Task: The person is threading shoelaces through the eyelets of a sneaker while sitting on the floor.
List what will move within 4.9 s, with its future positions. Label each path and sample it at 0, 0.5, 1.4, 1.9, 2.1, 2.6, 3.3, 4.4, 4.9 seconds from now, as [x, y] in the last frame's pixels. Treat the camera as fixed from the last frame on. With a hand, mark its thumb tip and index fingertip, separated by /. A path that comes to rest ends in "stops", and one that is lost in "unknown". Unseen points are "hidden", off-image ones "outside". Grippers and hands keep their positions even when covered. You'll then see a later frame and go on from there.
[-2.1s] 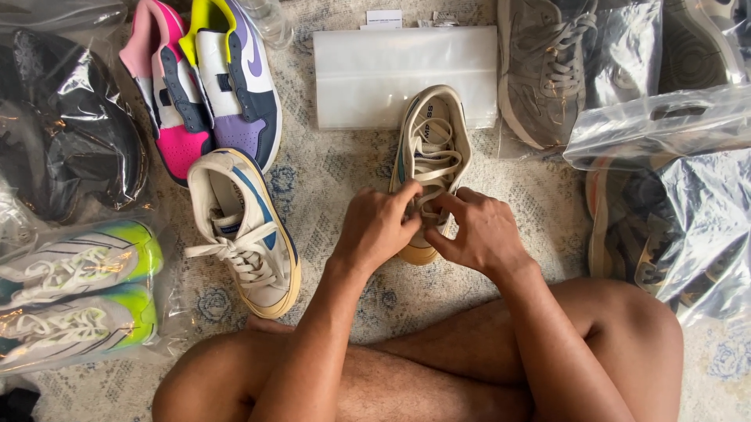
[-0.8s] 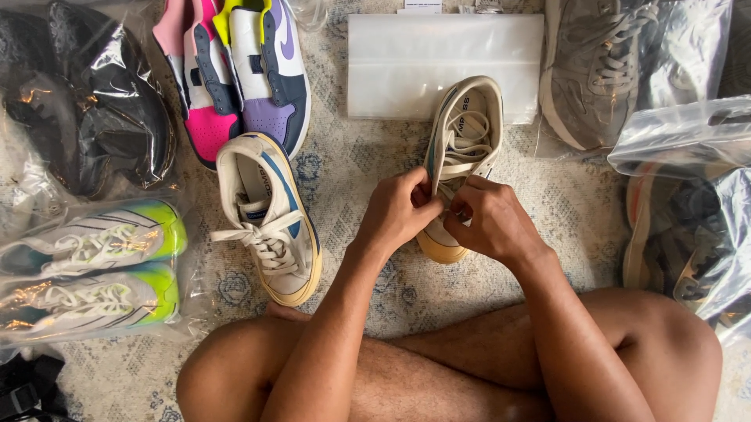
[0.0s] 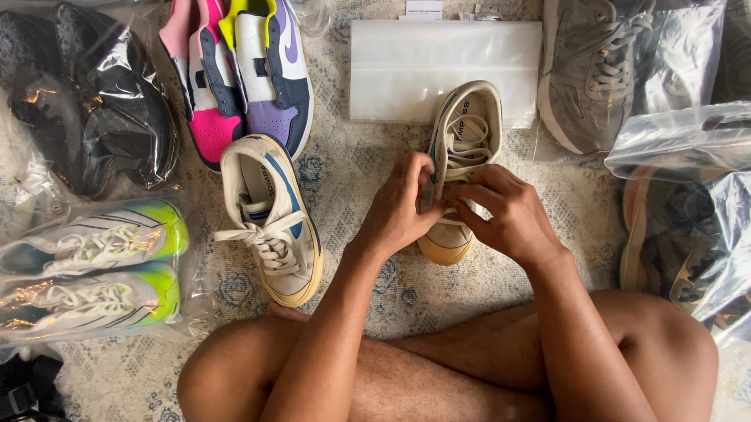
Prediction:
white shoelace: [465, 163] [465, 163] [464, 160] [462, 160] [464, 158] [463, 156] [463, 154] [467, 148] [465, 141]
left hand: [441, 202]/[430, 170] [439, 206]/[448, 197] [459, 200]/[450, 192] [448, 199]/[447, 193] [454, 199]/[449, 192] [452, 198]/[451, 194] [448, 242]/[405, 158] [483, 289]/[458, 236] [480, 295]/[462, 233]
right hand: [456, 201]/[458, 197] [476, 214]/[480, 200] [463, 210]/[464, 206] [461, 208]/[473, 207] [461, 206]/[464, 206] [457, 206]/[461, 203] [452, 196]/[460, 198] stops

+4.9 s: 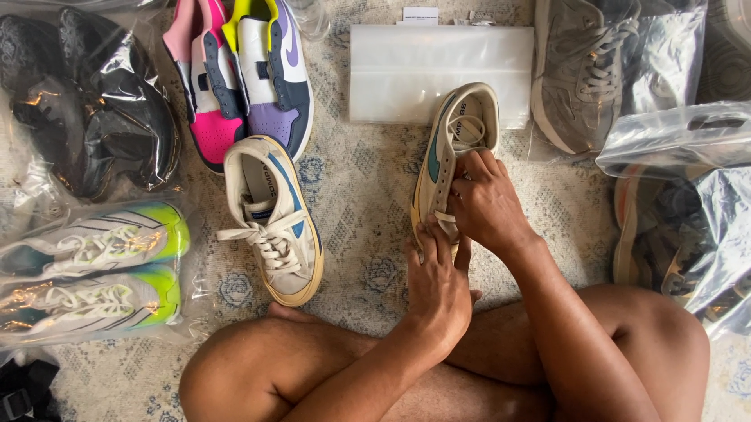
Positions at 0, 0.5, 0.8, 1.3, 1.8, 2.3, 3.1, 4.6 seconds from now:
off-white sneaker with teal stripe: [449, 172] [451, 172] [450, 171] [461, 170] [456, 171] [456, 170] [446, 171] [448, 205]
white shoelace: [465, 141] [467, 140] [467, 156] [471, 155] [467, 157] [464, 158] [457, 169] [420, 279]
left hand: [480, 290]/[462, 231] [474, 296]/[458, 235] [479, 275]/[461, 243] [446, 196]/[463, 142] [437, 180]/[423, 130] [436, 177]/[433, 164] [451, 213]/[450, 205] [396, 301]/[375, 288]
right hand: [454, 198]/[460, 198] [462, 192]/[469, 199] [458, 200]/[467, 193] [458, 196]/[468, 193] [455, 190]/[466, 193] [460, 192]/[464, 201] [454, 223]/[451, 208] [420, 377]/[433, 366]

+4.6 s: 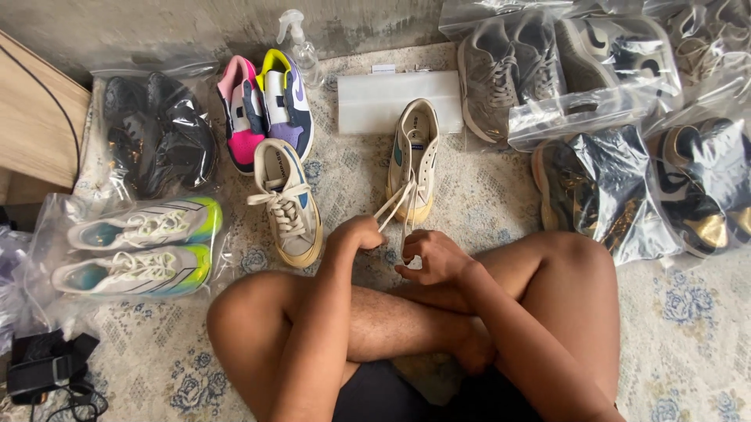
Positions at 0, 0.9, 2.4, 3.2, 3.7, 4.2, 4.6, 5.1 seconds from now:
off-white sneaker with teal stripe: [413, 163] [413, 163] [422, 137] [419, 139] stops
white shoelace: [399, 211] [431, 191] [423, 144] [418, 162] [420, 163] [407, 160] [391, 179] [414, 170]
left hand: [384, 241]/[369, 240] [429, 176]/[419, 183] [425, 163]/[414, 161] [411, 159]/[415, 161] [421, 167]/[412, 165] [401, 164]/[400, 168] [358, 199]/[354, 201] [408, 172]/[403, 174]
right hand: [400, 268]/[410, 265] [442, 169]/[444, 173] [427, 178]/[427, 135] [425, 172]/[428, 164] [433, 160]/[429, 162] [423, 161]/[435, 165] [424, 166]/[432, 170] [425, 178]/[425, 187]

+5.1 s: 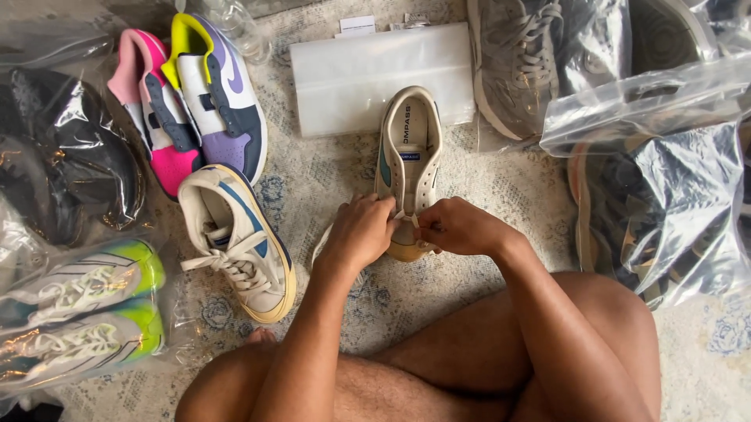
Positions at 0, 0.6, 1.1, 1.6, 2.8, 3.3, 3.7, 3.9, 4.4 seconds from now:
white shoelace: [404, 218] [408, 219] [401, 220] [406, 220] [412, 217] [406, 218] [404, 216] [399, 218] [430, 207]
left hand: [395, 220]/[388, 220] [393, 227]/[396, 206] [397, 205]/[400, 197] [393, 220]/[391, 210] [398, 204]/[395, 221] [344, 212]/[354, 230] [374, 231]/[364, 235] [370, 247]/[364, 249] [417, 213]/[415, 207]
right hand: [422, 235]/[421, 246] [425, 232]/[443, 222] [410, 227]/[410, 222] [415, 226]/[422, 210] [428, 211]/[434, 225] [473, 192]/[479, 219] [433, 212]/[442, 206] [433, 230]/[444, 237] [445, 207]/[442, 226]

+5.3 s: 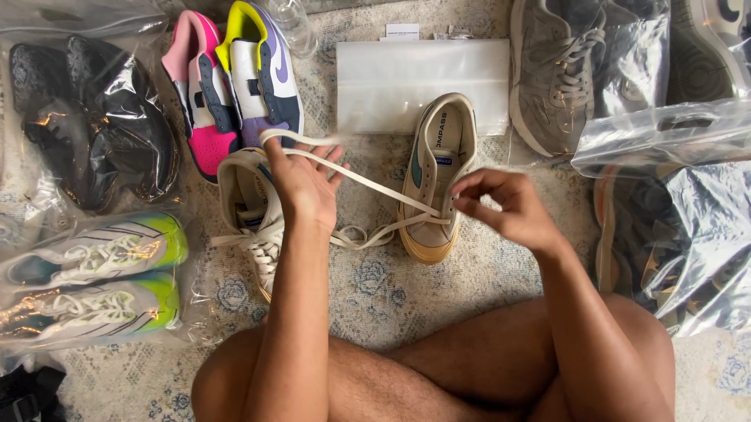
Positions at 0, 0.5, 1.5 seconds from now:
white shoelace: [370, 188] [379, 192] [363, 168]
left hand: [265, 123]/[309, 136] [284, 133]/[321, 153] [428, 224]/[434, 209]
right hand: [458, 209]/[452, 195] [418, 234]/[424, 225] [453, 219]/[466, 213]

